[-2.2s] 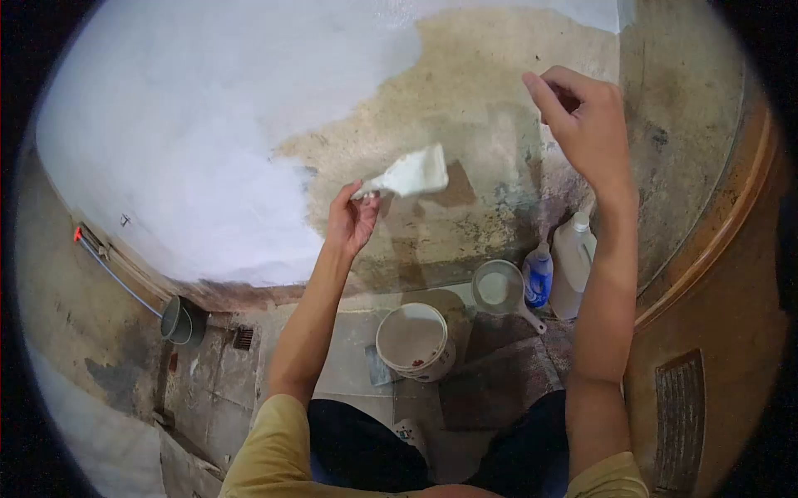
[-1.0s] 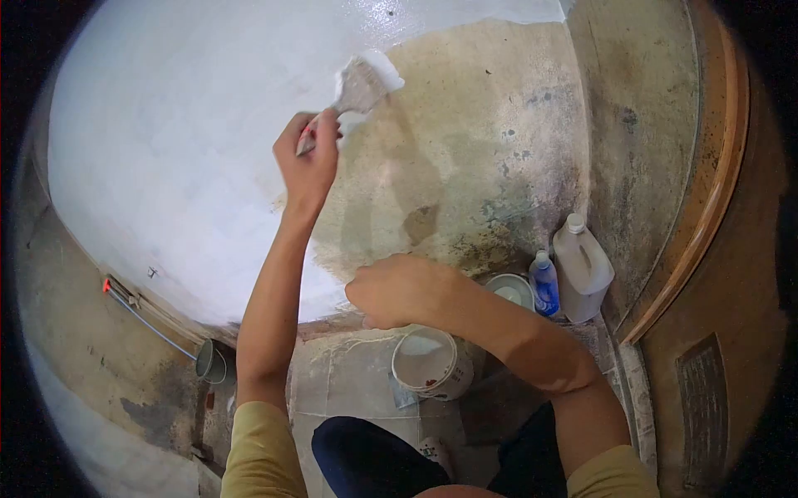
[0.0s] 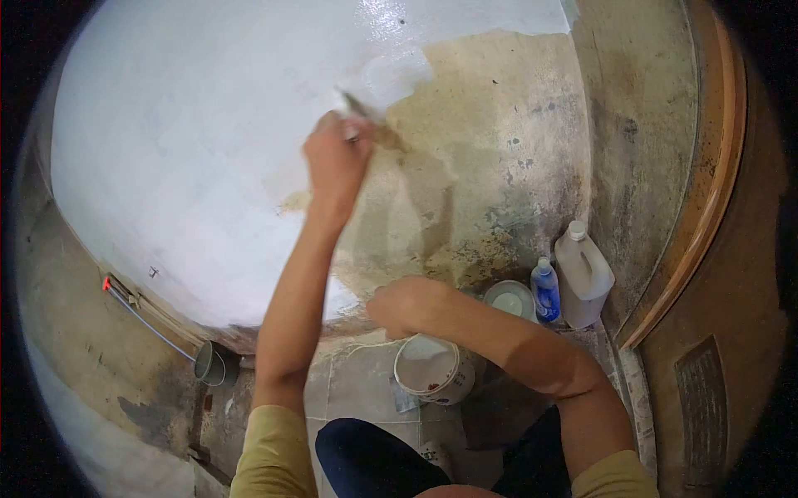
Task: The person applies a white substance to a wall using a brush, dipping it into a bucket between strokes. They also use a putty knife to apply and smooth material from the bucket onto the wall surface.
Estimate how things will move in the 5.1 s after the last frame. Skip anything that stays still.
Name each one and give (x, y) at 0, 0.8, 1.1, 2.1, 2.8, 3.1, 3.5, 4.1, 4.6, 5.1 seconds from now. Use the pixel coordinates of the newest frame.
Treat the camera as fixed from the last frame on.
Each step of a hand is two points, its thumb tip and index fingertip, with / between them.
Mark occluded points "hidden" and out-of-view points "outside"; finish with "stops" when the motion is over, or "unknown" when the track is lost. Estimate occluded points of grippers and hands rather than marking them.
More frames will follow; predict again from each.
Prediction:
wide paintbrush coated in white paint: (352, 110) (317, 113) (371, 67) (412, 187) (375, 261) (366, 279) (235, 213) (420, 63) (288, 151) (245, 160)
left hand: (362, 117)/(348, 126) (310, 118)/(312, 137) (405, 74)/(390, 83) (404, 167)/(404, 190) (407, 246)/(393, 248) (475, 442)/(485, 430) (518, 422)/(524, 416) (485, 437)/(499, 428) (499, 428)/(512, 419) (492, 423)/(501, 413)
right hand: (394, 331)/(396, 315) (402, 335)/(399, 321) (406, 337)/(399, 321) (425, 199)/(422, 173) (442, 224)/(444, 220) (368, 258)/(371, 249) (243, 209)/(244, 199) (443, 53)/(450, 46) (303, 139)/(304, 126) (246, 148)/(251, 141)

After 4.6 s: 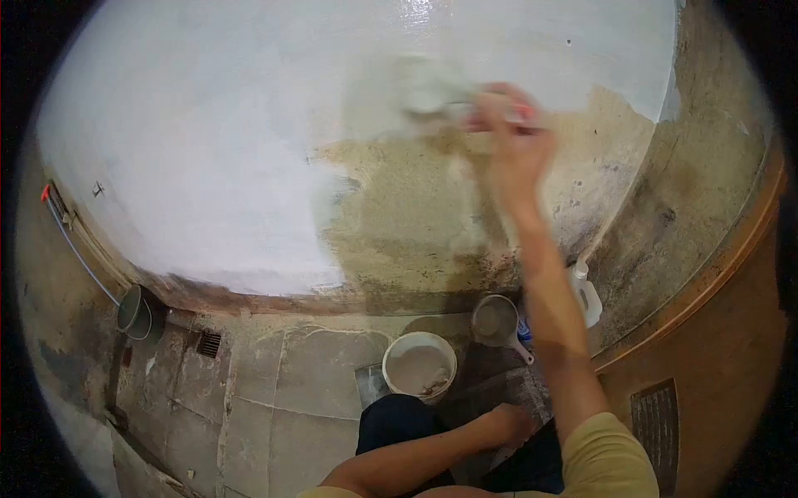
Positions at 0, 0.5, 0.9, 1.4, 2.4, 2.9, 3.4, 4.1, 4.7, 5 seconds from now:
wide paintbrush coated in white paint: (444, 95) (344, 70) (648, 138) (319, 128) (579, 172) (418, 364) (410, 366) (429, 344) (517, 188) (616, 157)
left hand: (515, 437)/(522, 429) (513, 433)/(517, 423) (509, 450)/(509, 438) (525, 437)/(536, 423) (512, 442)/(505, 436) (526, 461)/(526, 459) (504, 461)/(508, 456) (511, 451)/(512, 447) (520, 450)/(514, 445) (520, 447)/(516, 439)
right hand: (488, 97)/(485, 81) (362, 55)/(364, 50) (670, 146)/(669, 141) (342, 119)/(340, 118) (616, 179)/(611, 170) (423, 363)/(421, 359) (413, 367)/(411, 365) (447, 321)/(445, 324) (564, 202)/(550, 194) (648, 181)/(641, 176)

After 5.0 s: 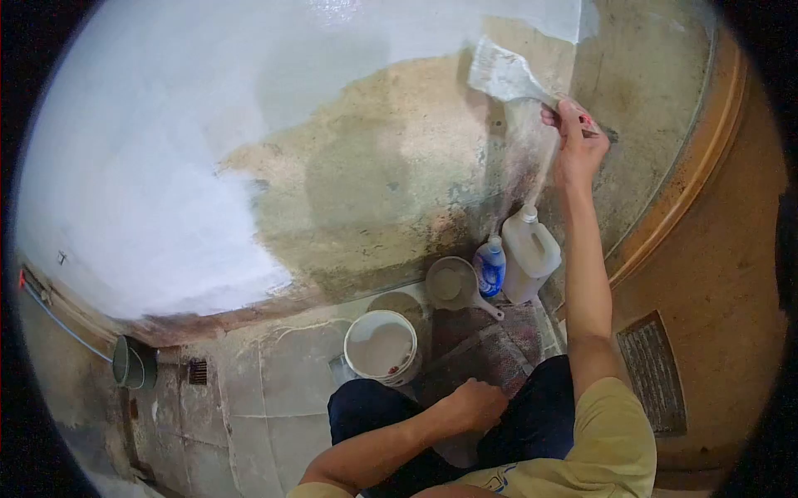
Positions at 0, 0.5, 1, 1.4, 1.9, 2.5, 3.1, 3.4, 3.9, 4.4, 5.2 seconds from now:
wide paintbrush coated in white paint: (519, 82) (531, 40) (506, 31) (574, 52) (490, 22) (566, 39) (405, 19) (541, 41) (566, 38) (330, 48) (204, 95)
left hand: (492, 413)/(487, 406) (496, 415)/(489, 407) (493, 415)/(488, 406) (489, 416)/(483, 408) (490, 412)/(482, 409) (481, 414)/(474, 408) (484, 415)/(477, 408) (481, 414)/(476, 408) (481, 414)/(476, 410) (494, 414)/(488, 408) (497, 400)/(500, 387)
right hand: (563, 99)/(555, 96) (544, 43)/(554, 39) (545, 40)/(542, 38) (595, 59)/(596, 59) (529, 33)/(524, 31) (573, 47)/(577, 48) (452, 20)/(450, 18) (580, 50)/(573, 50) (573, 44)/(576, 46) (361, 38)/(359, 33) (226, 73)/(227, 76)

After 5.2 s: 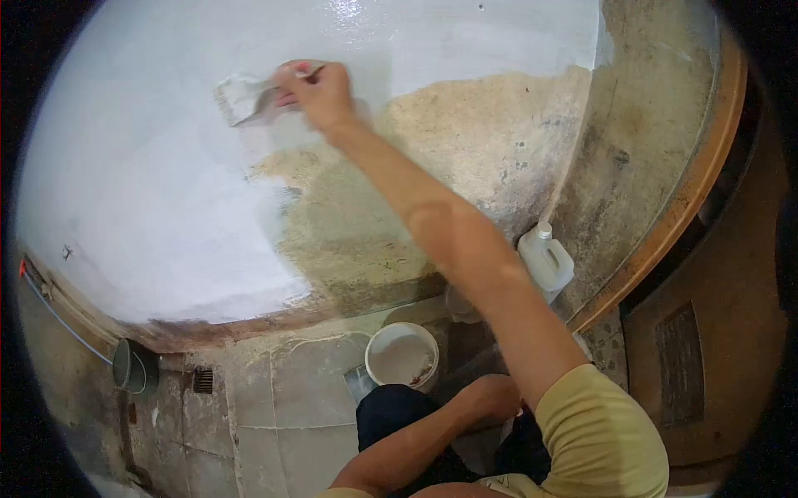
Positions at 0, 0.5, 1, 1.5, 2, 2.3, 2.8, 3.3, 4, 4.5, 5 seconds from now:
wide paintbrush coated in white paint: (252, 93) (581, 71) (594, 74) (531, 93) (423, 272) (410, 290) (388, 348) (404, 363) (402, 370) (406, 365) (406, 340)
left hand: (526, 403)/(526, 391) (527, 419)/(514, 406) (519, 404)/(515, 397) (507, 396)/(508, 389) (513, 398)/(524, 386) (508, 402)/(510, 397) (511, 407)/(514, 401) (514, 412)/(516, 406) (513, 412)/(517, 403) (511, 416)/(513, 407) (505, 419)/(506, 412)
right hand: (278, 73)/(277, 77) (617, 77)/(608, 78) (603, 81)/(605, 82) (570, 111)/(569, 100) (450, 268)/(441, 251) (428, 284)/(419, 271) (398, 335)/(392, 330) (405, 365)/(404, 363) (403, 371)/(396, 367) (408, 360)/(401, 359) (415, 306)/(417, 315)

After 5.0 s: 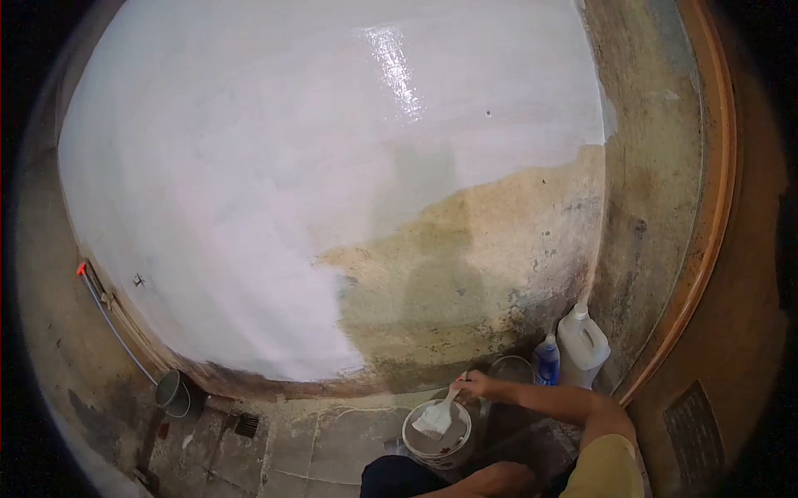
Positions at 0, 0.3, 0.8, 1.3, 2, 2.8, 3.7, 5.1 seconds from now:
wide paintbrush coated in white paint: (440, 412) (442, 412) (440, 355) (455, 219) (591, 189) (577, 176) (603, 172) (593, 177)
right hand: (452, 383)/(453, 391) (459, 382)/(458, 386) (468, 326)/(461, 328) (502, 231)/(496, 226) (608, 200)/(610, 196) (594, 185)/(596, 179) (605, 181)/(610, 175) (592, 184)/(597, 180)

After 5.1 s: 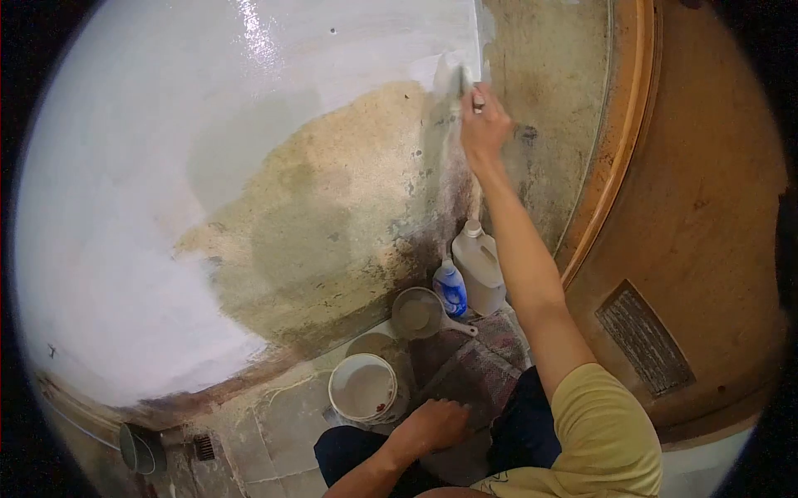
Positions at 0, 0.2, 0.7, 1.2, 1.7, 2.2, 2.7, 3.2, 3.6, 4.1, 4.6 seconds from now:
wide paintbrush coated in white paint: (468, 83) (459, 83) (398, 104) (465, 94) (417, 102) (432, 82) (489, 75) (327, 123) (231, 254) (336, 386) (358, 392)
left hand: (466, 419)/(458, 416) (461, 420)/(452, 418) (474, 421)/(460, 412) (473, 423)/(458, 411) (471, 422)/(459, 412) (465, 425)/(453, 411) (465, 424)/(455, 413) (470, 425)/(458, 415) (463, 434)/(457, 417) (466, 441)/(462, 438) (470, 437)/(472, 430)
right hand: (466, 91)/(473, 86) (464, 91)/(473, 83) (397, 127)/(400, 113) (497, 97)/(496, 91) (412, 126)/(418, 113) (467, 83)/(464, 78) (494, 79)/(499, 74) (331, 141)/(329, 129) (250, 246)/(249, 233) (334, 380)/(332, 374) (361, 388)/(358, 390)

